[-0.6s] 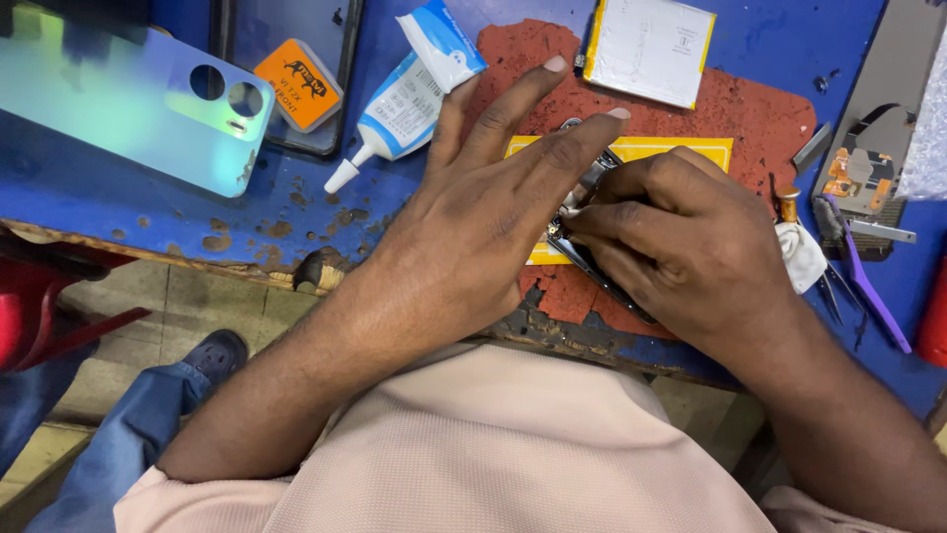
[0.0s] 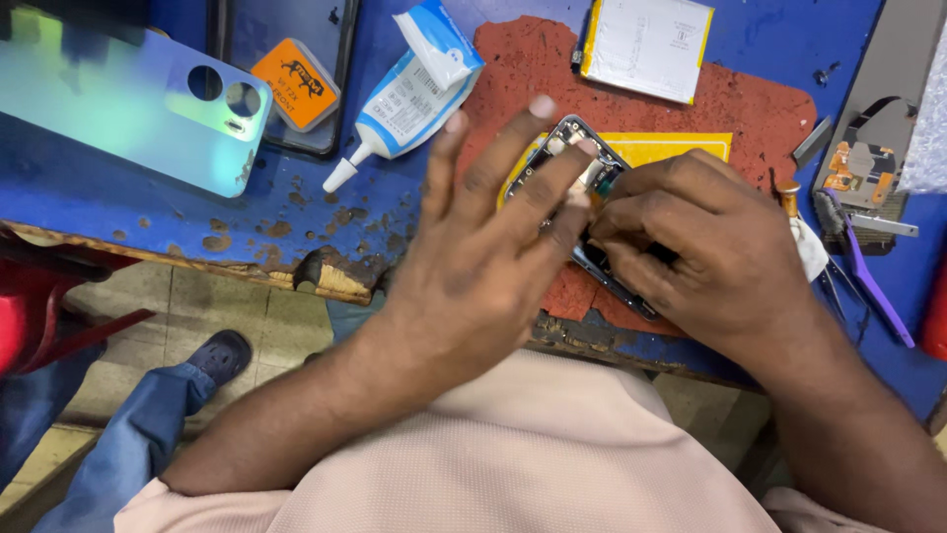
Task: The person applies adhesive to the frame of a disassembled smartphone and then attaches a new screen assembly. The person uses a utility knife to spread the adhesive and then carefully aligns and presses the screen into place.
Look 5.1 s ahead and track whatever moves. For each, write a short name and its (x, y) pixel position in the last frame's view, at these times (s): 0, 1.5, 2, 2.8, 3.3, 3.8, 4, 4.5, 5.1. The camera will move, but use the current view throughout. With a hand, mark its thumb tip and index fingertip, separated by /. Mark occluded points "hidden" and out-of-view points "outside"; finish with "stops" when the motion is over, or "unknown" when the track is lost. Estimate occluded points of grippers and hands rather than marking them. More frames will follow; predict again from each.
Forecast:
disassembled smartphone with exposed circuit board: (608, 212) (623, 204) (617, 199) stops
left hand: (547, 246)/(571, 202) (559, 218)/(577, 193) (529, 265)/(554, 230) (538, 278)/(561, 219) (533, 283)/(564, 226) (530, 276)/(564, 228) (531, 278)/(558, 228) (531, 274)/(556, 222) (532, 275)/(567, 216)
right hand: (605, 247)/(605, 222) (589, 246)/(606, 223) (589, 253)/(594, 224) (588, 243)/(590, 212) (595, 242)/(591, 206) (592, 255)/(584, 211) (601, 267)/(585, 207) (598, 269)/(580, 216) (664, 230)/(654, 199)

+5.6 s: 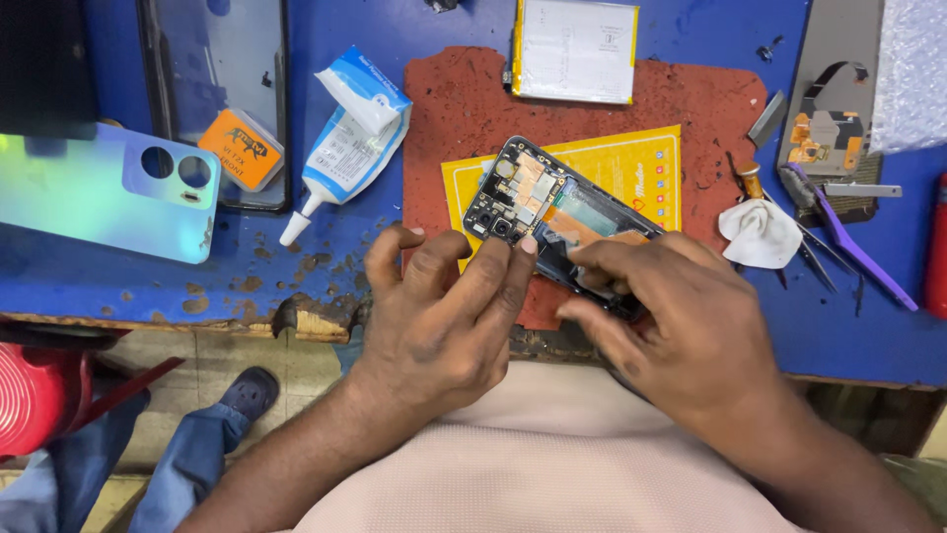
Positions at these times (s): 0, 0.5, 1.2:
right hand: (572, 305)/(590, 254) (611, 268)/(628, 250) (608, 298)/(574, 264)

